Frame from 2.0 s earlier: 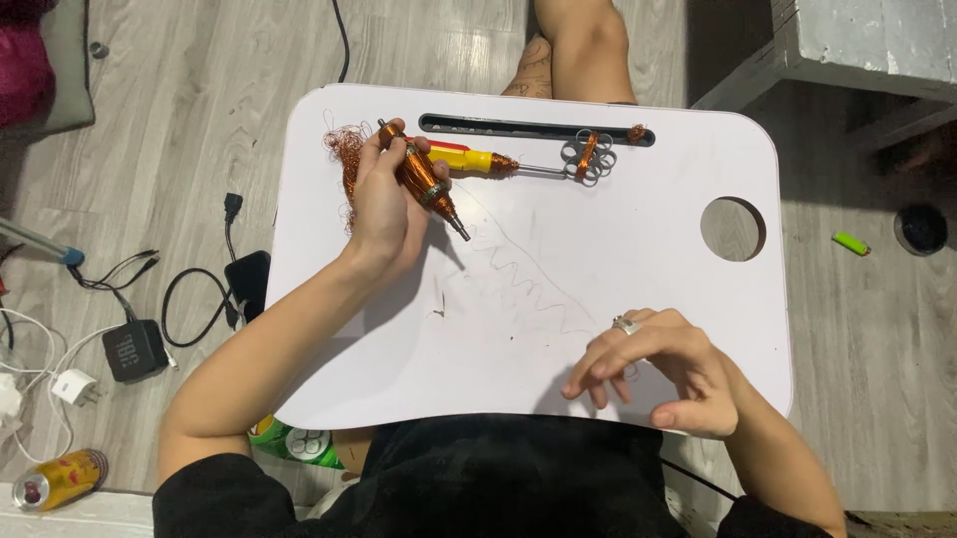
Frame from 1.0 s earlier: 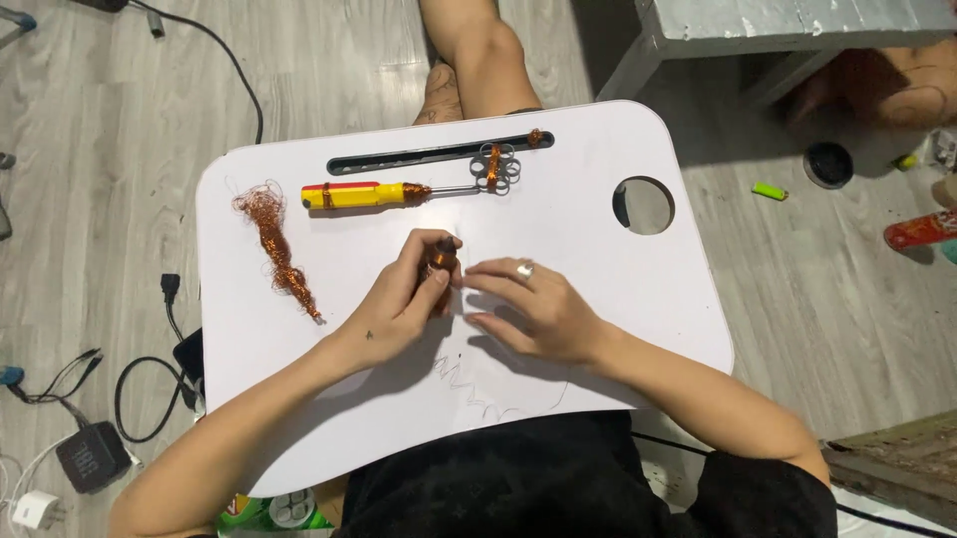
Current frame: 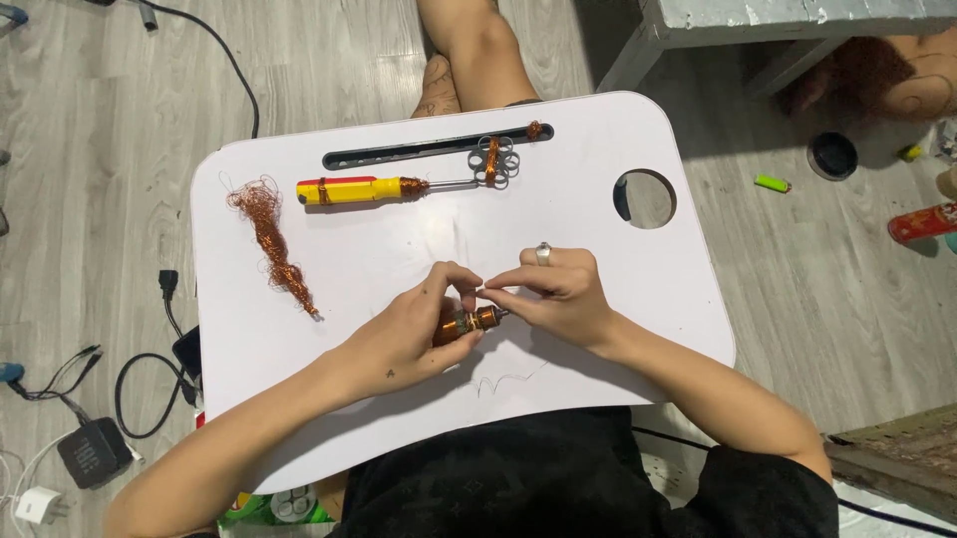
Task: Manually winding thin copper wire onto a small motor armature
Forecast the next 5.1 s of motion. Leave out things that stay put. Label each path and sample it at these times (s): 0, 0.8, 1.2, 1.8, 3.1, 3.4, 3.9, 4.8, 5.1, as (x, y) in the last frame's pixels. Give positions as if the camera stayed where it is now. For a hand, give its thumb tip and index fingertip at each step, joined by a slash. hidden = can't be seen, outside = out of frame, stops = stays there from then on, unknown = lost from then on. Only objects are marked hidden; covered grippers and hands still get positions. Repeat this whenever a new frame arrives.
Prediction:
copper-wound motor armature: (464, 323) (455, 311) (440, 275) (457, 319) (440, 283) (466, 326) (451, 298) (470, 336) (465, 337)
thin copper wire strand: (502, 380) (488, 357) (476, 350) (492, 327) (475, 295) (480, 300) (491, 310) hidden hidden
left hand: (469, 334)/(471, 285) (467, 322)/(475, 289) (458, 285)/(456, 249) (473, 328)/(488, 294) (460, 293)/(468, 279) (476, 348)/(481, 277) (473, 312)/(468, 293) (481, 357)/(480, 289) (478, 356)/(487, 311)
right hand: (490, 288)/(494, 290) (493, 290)/(498, 300) (489, 293)/(488, 300) (485, 297)/(506, 301) (490, 293)/(489, 303) (486, 291)/(492, 294) (496, 302)/(510, 307) (485, 275)/(499, 275) (499, 270)/(515, 277)

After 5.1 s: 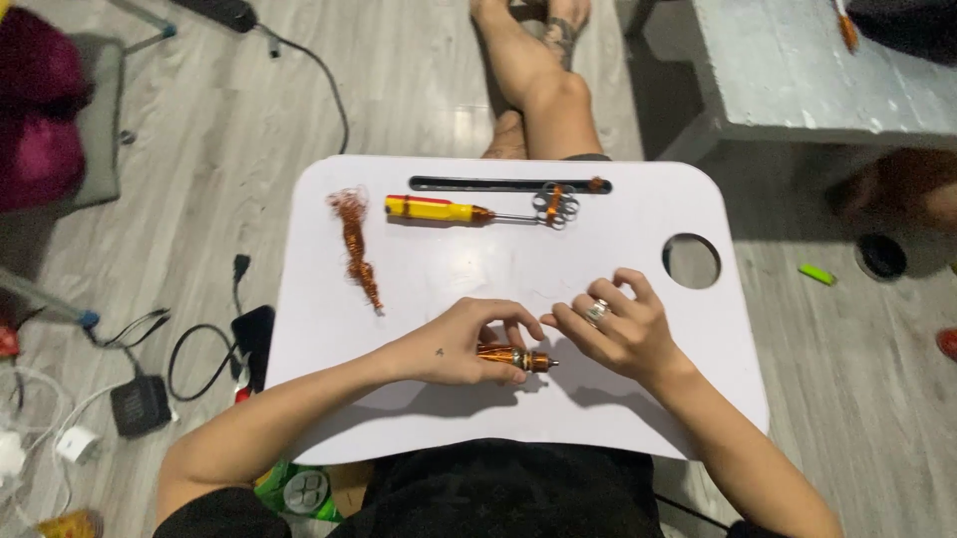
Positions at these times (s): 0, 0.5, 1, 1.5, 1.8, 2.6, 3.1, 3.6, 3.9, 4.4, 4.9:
copper-wound motor armature: (510, 357) (508, 339) (485, 300) (486, 294) (506, 353) (505, 354) (488, 275) (513, 375) (504, 329) (486, 293) (480, 287)
thin copper wire strand: hidden hidden hidden (520, 331) hidden hidden (527, 310) stops
left hand: (520, 377)/(533, 337) (521, 352)/(523, 337) (498, 299)/(504, 293) (495, 326)/(502, 259) (507, 387)/(530, 351) (523, 385)/(527, 348) (500, 280)/(520, 259) (516, 392)/(529, 347) (521, 350)/(524, 328) (503, 306)/(506, 298) (501, 289)/(507, 284)
right hand: (553, 300)/(566, 309) (566, 322)/(566, 339) (565, 354)/(553, 357) (539, 351)/(533, 355) (541, 344)/(540, 330) (541, 304)/(591, 328) (547, 326)/(546, 342) (529, 322)/(576, 334) (548, 300)/(583, 320) (534, 334)/(524, 340) (542, 317)/(534, 334)

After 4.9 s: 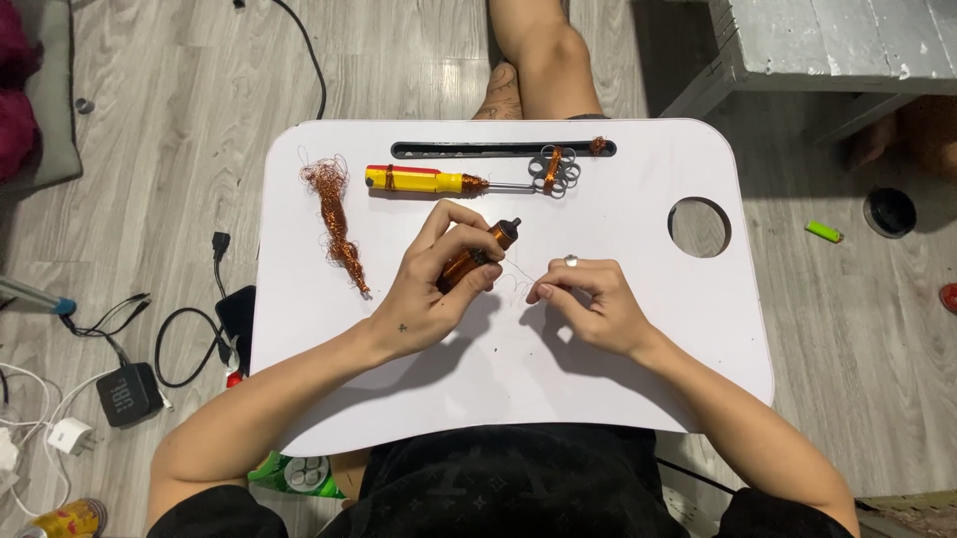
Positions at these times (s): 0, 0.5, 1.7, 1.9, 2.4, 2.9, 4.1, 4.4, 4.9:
copper-wound motor armature: (473, 257) (496, 297) (492, 275) (502, 330) (485, 277) (487, 271) (481, 261) (486, 289) (497, 334)
thin copper wire strand: (519, 279) (537, 265) (530, 290) (529, 293) (539, 274) (519, 302) hidden hidden hidden
left hand: (495, 258)/(501, 253) (509, 315)/(508, 240) (510, 296)/(507, 237) (513, 353)/(526, 265) (508, 293)/(507, 279) (504, 280)/(508, 217) (496, 274)/(494, 262) (500, 301)/(499, 295) (505, 359)/(520, 306)
right hand: (540, 286)/(532, 303) (552, 263)/(543, 272) (540, 280)/(537, 283) (543, 267)/(544, 275) (543, 284)/(549, 294) (530, 293)/(525, 293) (533, 306)/(527, 308) (530, 287)/(519, 293) (522, 295)/(560, 310)

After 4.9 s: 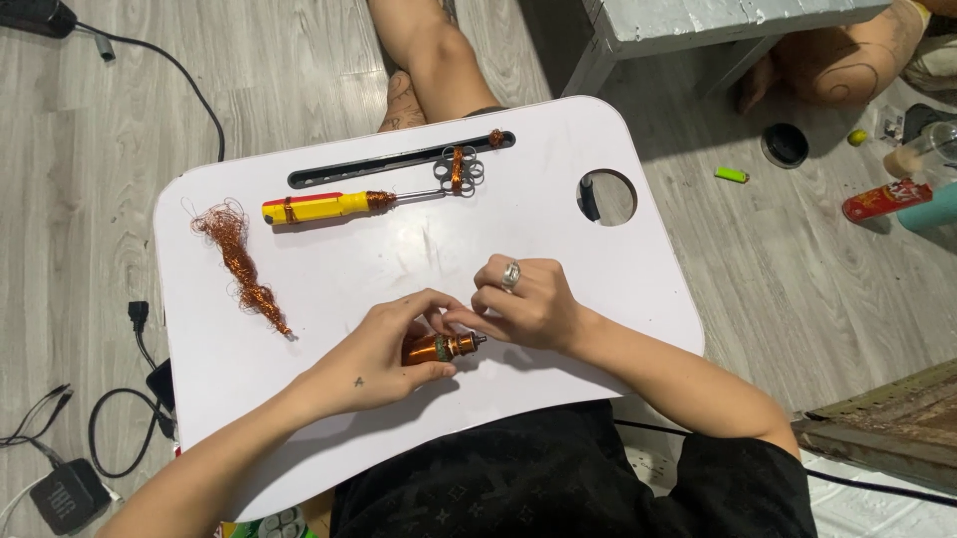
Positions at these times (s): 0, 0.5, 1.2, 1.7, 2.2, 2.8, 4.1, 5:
copper-wound motor armature: (437, 348) (406, 296) (447, 346) (451, 332) (425, 333) (449, 312) (442, 289) (430, 288)
left hand: (448, 371)/(455, 315) (427, 300)/(420, 292) (460, 365)/(471, 325) (462, 339)/(464, 324) (437, 341)/(445, 322) (453, 328)/(448, 300) (448, 302)/(444, 294) (431, 294)/(444, 294)
right hand: (451, 305)/(492, 313) (463, 301)/(451, 309) (458, 283)/(451, 286) (458, 287)/(453, 289) (445, 285)/(436, 294) (461, 264)/(455, 272) (462, 274)/(460, 282) (454, 301)/(457, 297)

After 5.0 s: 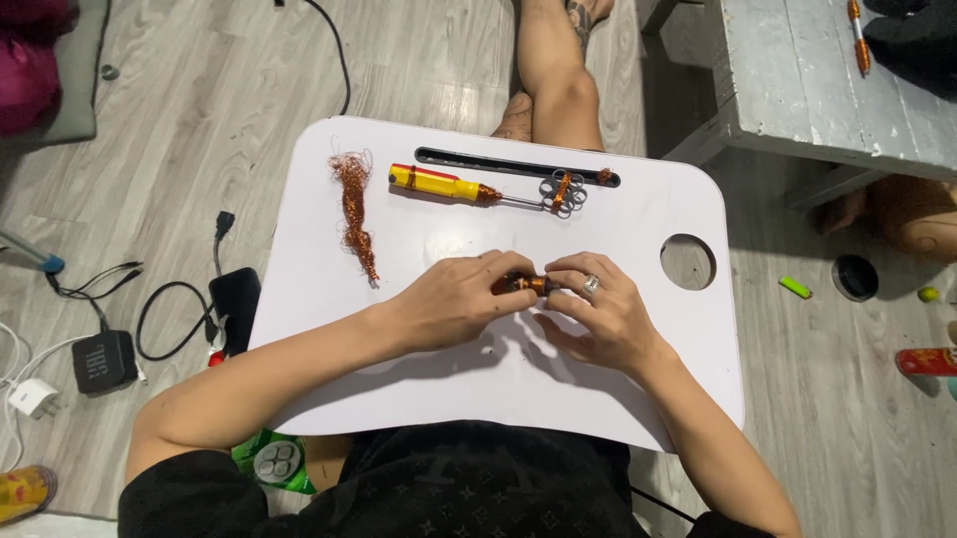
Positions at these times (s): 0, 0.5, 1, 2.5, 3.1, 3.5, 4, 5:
copper-wound motor armature: (517, 285) (493, 264) (518, 301) (511, 343) (518, 329) (511, 301) (497, 276) (452, 203)
left hand: (516, 291)/(526, 295) (504, 253)/(510, 250) (521, 322)/(533, 287) (509, 363)/(516, 333) (514, 343)/(529, 321) (506, 297)/(507, 273) (500, 288)/(476, 252) (446, 189)/(436, 174)
right hand: (535, 305)/(542, 301) (533, 311)/(535, 303) (541, 299)/(549, 307) (518, 316)/(534, 317) (547, 296)/(545, 296) (516, 322)/(518, 302) (502, 347)/(498, 338) (575, 316)/(544, 299)

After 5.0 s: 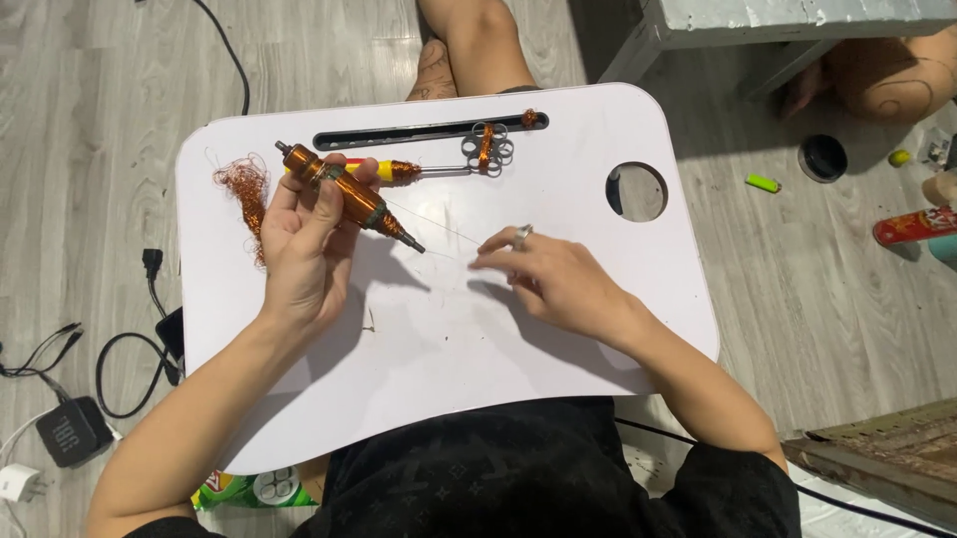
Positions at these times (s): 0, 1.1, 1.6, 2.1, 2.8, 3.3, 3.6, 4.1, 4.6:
copper-wound motor armature: (348, 196) (271, 151) (294, 171) (416, 277) (422, 277) (421, 270) (446, 328) (429, 262) (437, 287)
thin copper wire strand: (449, 242) (511, 243) (514, 257) (488, 298) (477, 370) (482, 372) (507, 372) (490, 377) (487, 369)
left hand: (332, 184)/(323, 167) (227, 134)/(246, 124) (256, 145)/(260, 138) (418, 261)/(413, 248) (429, 273)/(448, 266) (434, 298)/(440, 244) (456, 340)/(473, 301) (466, 294)/(471, 260) (462, 305)/(465, 276)
right hand: (521, 279)/(484, 270) (614, 327)/(619, 328) (677, 301)/(681, 262) (521, 253)/(522, 185) (505, 260)/(488, 265) (485, 286)/(467, 289) (485, 275)/(471, 276) (488, 283)/(476, 281) (489, 267)/(481, 269)

